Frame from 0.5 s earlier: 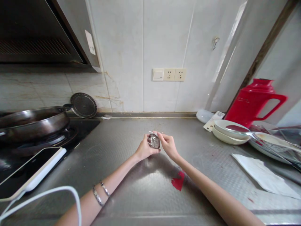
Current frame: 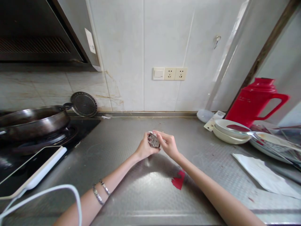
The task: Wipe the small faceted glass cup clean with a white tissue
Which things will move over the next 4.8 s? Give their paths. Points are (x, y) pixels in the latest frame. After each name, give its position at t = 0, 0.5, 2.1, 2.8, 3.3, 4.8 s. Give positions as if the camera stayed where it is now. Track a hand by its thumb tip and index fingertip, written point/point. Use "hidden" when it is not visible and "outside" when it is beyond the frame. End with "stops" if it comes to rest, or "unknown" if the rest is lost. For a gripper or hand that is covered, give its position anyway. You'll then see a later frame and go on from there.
small folded white tissue: (152, 132) (152, 133) (151, 134) (152, 130) (156, 131) (160, 131)
left hand: (161, 149)/(153, 136) (161, 149)/(154, 136) (160, 147)/(154, 137) (161, 143)/(158, 140) (160, 144)/(155, 137) (161, 149)/(154, 134)
right hand: (158, 135)/(151, 135) (157, 139)/(150, 135) (156, 141)/(149, 138) (159, 136)/(152, 132) (160, 129)/(153, 131) (161, 129)/(159, 136)

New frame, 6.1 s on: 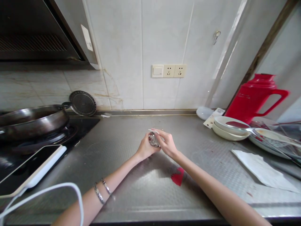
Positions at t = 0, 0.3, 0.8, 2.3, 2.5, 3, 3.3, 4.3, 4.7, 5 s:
left hand: (161, 148)/(155, 134) (161, 146)/(155, 132) (162, 145)/(155, 133) (162, 141)/(156, 135) (162, 140)/(157, 136) (163, 143)/(158, 137) (160, 146)/(154, 134) unknown
right hand: (156, 134)/(150, 132) (156, 137)/(149, 133) (155, 138)/(148, 135) (157, 134)/(151, 128) (156, 137)/(149, 131) (155, 138)/(149, 134) (157, 130)/(153, 132) (155, 136)/(149, 136) (157, 129)/(151, 131) (152, 139)/(149, 129)

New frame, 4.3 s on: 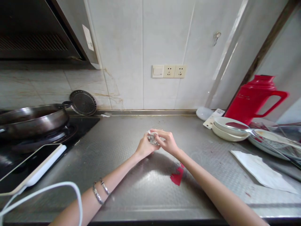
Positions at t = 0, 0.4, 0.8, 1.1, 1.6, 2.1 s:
small folded white tissue: (150, 132) (154, 129) (153, 128) (156, 127) (155, 126) (152, 129)
right hand: (155, 136)/(149, 136) (156, 129)/(151, 131) (151, 138)/(149, 129) (154, 134)/(151, 132) (156, 128)/(154, 134) (156, 133)/(151, 133)

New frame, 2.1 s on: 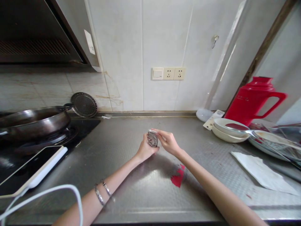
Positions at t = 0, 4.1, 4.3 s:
small folded white tissue: (152, 131) (147, 135) (152, 129)
left hand: (160, 148)/(152, 136) (161, 147)/(158, 137) (161, 147)/(158, 138)

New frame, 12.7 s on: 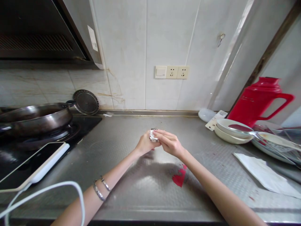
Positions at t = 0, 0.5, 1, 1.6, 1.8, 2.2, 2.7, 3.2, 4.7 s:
small folded white tissue: (153, 136) (151, 136) (158, 129) (159, 126) (158, 127) (158, 128) (156, 130) (158, 129) (160, 125)
left hand: (161, 143)/(159, 138) (161, 143)/(159, 139) (163, 144)/(158, 137) (162, 147)/(152, 126) (162, 150)/(152, 124) (161, 147)/(154, 130) (162, 146)/(153, 130) (163, 147)/(154, 132) (162, 146)/(155, 134)
right hand: (161, 139)/(152, 136) (160, 140)/(151, 137) (162, 130)/(157, 130) (158, 133)/(155, 129) (158, 131)/(155, 131) (159, 128)/(156, 131) (159, 135)/(154, 131) (160, 131)/(156, 132) (163, 128)/(159, 127)

